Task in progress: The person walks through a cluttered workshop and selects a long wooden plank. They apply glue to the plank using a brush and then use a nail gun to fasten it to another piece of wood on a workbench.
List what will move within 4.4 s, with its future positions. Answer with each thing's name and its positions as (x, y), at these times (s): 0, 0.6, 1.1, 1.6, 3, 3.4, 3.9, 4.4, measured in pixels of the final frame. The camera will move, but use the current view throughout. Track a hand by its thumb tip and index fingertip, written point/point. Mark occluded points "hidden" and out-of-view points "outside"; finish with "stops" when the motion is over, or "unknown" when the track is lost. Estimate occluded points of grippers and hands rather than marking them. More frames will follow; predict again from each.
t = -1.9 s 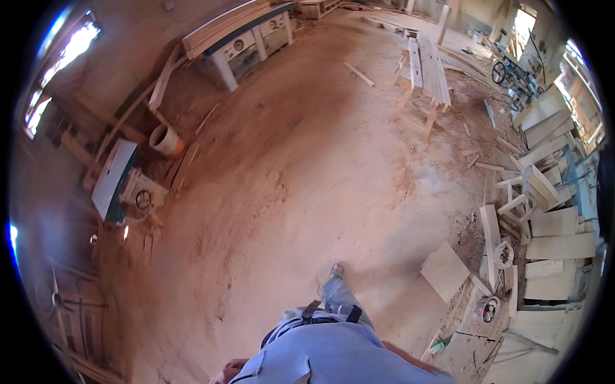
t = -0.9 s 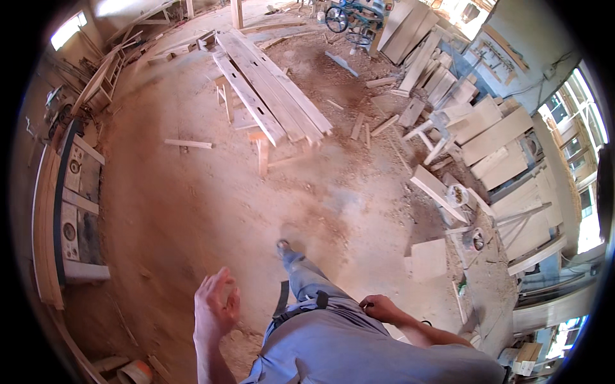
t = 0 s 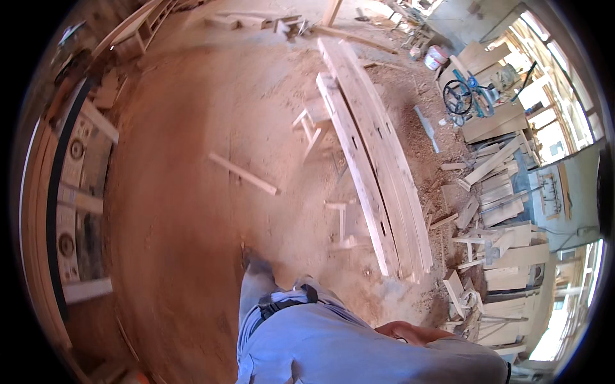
left hand: (238, 348)/(237, 348) (147, 184)/(146, 184) (175, 168)/(174, 171) (183, 41)/(183, 41) (165, 10)/(165, 12) (168, 11)/(167, 15) (167, 4)/(167, 6) outside/(165, 2)
right hand: (376, 345)/(368, 346) (321, 247)/(310, 249) (301, 137)/(297, 143) (263, 49)/(264, 53) outside outside outside outside

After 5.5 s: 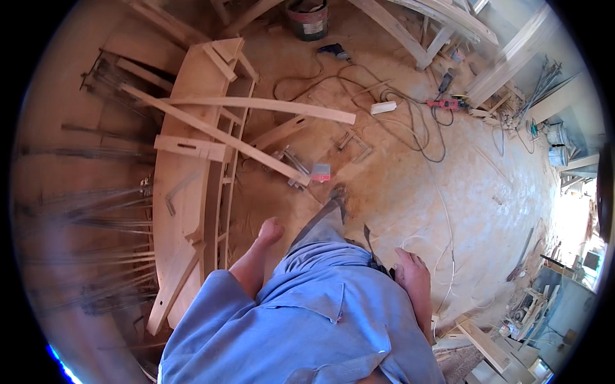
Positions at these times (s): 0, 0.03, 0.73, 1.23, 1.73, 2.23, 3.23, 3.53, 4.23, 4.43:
long thin wooden strip: (452, 12) (452, 12) (452, 12) (452, 12) (452, 12) (452, 12) outside outside outside outside
left hand: (280, 229)/(281, 223) (283, 226)/(285, 219) (310, 174)/(303, 167) (371, 100)/(368, 96) (331, 101)/(326, 100) outside/(368, 1) outside outside outside outside
right hand: (395, 267)/(398, 249) (399, 263)/(401, 245) (445, 174)/(442, 167) (472, 135)/(470, 130) (458, 98)/(454, 96) (441, 42)/(438, 42) outside (423, 3)/(422, 4) (423, 1)/(425, 6) outside

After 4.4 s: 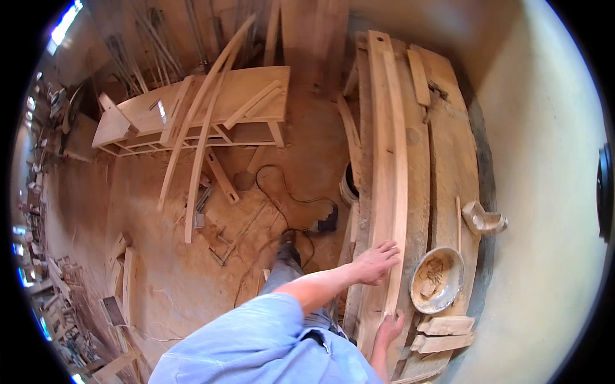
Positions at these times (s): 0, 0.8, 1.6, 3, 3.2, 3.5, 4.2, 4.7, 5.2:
long thin wooden strip: (401, 197) (405, 186) (411, 176) (389, 69) (392, 76) (402, 92) (406, 66) (412, 64) (423, 73)
left hand: (383, 272)/(396, 261) (214, 275)/(215, 274) (245, 174)/(243, 173) unknown
right hand: (390, 315)/(398, 312) (381, 285)/(408, 278) (393, 290)/(406, 288) (383, 85)/(392, 80) (384, 86)/(398, 83) (388, 87)/(399, 89) (395, 81)/(393, 88) (392, 83)/(391, 90) (390, 80)/(389, 85)

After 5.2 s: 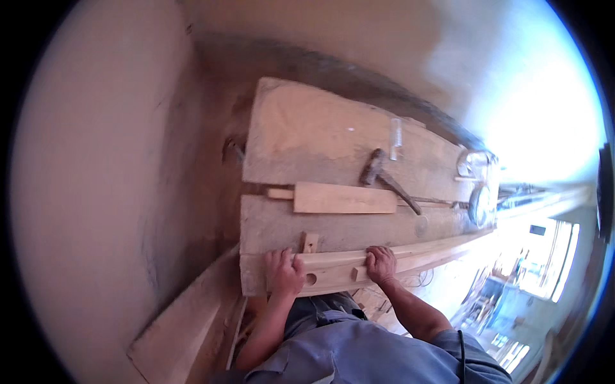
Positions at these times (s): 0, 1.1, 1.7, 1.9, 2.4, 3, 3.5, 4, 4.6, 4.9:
long thin wooden strip: (432, 251) (442, 249) (438, 234) (440, 230) (439, 212) (463, 234) (464, 236) (466, 243) stops
left hand: (297, 258)/(291, 251) (262, 235)/(255, 231) (348, 261)/(352, 238) (338, 256)/(350, 231) (327, 234)/(339, 205) (389, 241)/(406, 215) (389, 237)/(413, 214) (392, 250)/(415, 225) (410, 237)/(422, 223) (409, 235)/(421, 223)
right hand: (371, 254)/(370, 251) (353, 248)/(355, 248) (364, 295)/(367, 290) (354, 324)/(353, 321) (323, 355)/(322, 351) (320, 349)/(320, 344) (301, 346)/(298, 341) (297, 334)/(295, 330) (313, 345)/(311, 341) (324, 334)/(321, 330)

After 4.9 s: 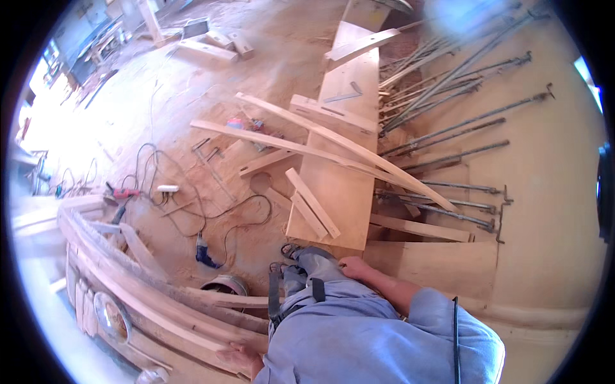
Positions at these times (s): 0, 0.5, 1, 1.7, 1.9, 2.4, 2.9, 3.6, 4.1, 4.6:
long thin wooden strip: (130, 305) (161, 326) (165, 326) (165, 327) (166, 329) (173, 338) (180, 338) (151, 314) (136, 306) (121, 299)
left hand: (233, 345)/(218, 352) (237, 349)/(223, 357) (238, 345)/(226, 354) (240, 345)/(235, 351) (238, 345)/(235, 351) (231, 344)/(230, 350) (233, 343)/(231, 345) (240, 345)/(235, 353) (221, 342)/(205, 350) (193, 334)/(185, 342)
right hand: (343, 269)/(340, 267) (373, 259)/(373, 256) (318, 235)/(314, 232) (331, 226)/(327, 221) (328, 230)/(325, 223) (303, 233)/(299, 227) (293, 226)/(289, 220) (311, 236)/(312, 236) (278, 212)/(278, 211) (304, 214)/(306, 215)

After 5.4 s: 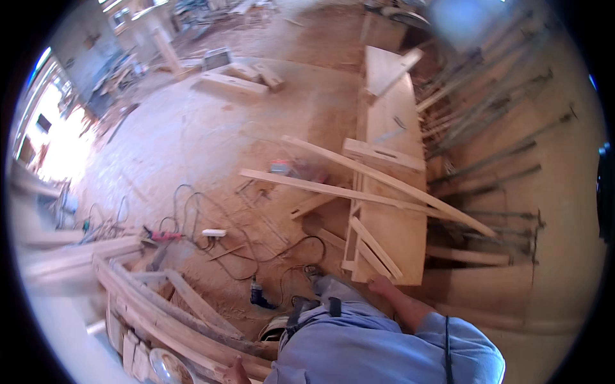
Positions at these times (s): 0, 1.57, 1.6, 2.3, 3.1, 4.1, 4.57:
short wooden stick: (377, 247) (389, 231) (390, 231) (379, 235) (374, 247) (389, 210) (389, 210)
shorter wooden stick: (373, 260) hidden hidden hidden (377, 265) (396, 221) (396, 221)
left hand: (235, 356)/(214, 367) (208, 380)/(209, 381) (207, 379)/(209, 380) (235, 376)/(233, 379) (296, 330)/(290, 329) (243, 294)/(237, 283) (282, 286)/(276, 277)
right hand: (371, 286)/(369, 284) (393, 236)/(400, 236) (394, 237)/(401, 236) (385, 242)/(395, 238) (364, 249)/(378, 240) (372, 316)/(374, 311) (385, 339)/(383, 339)

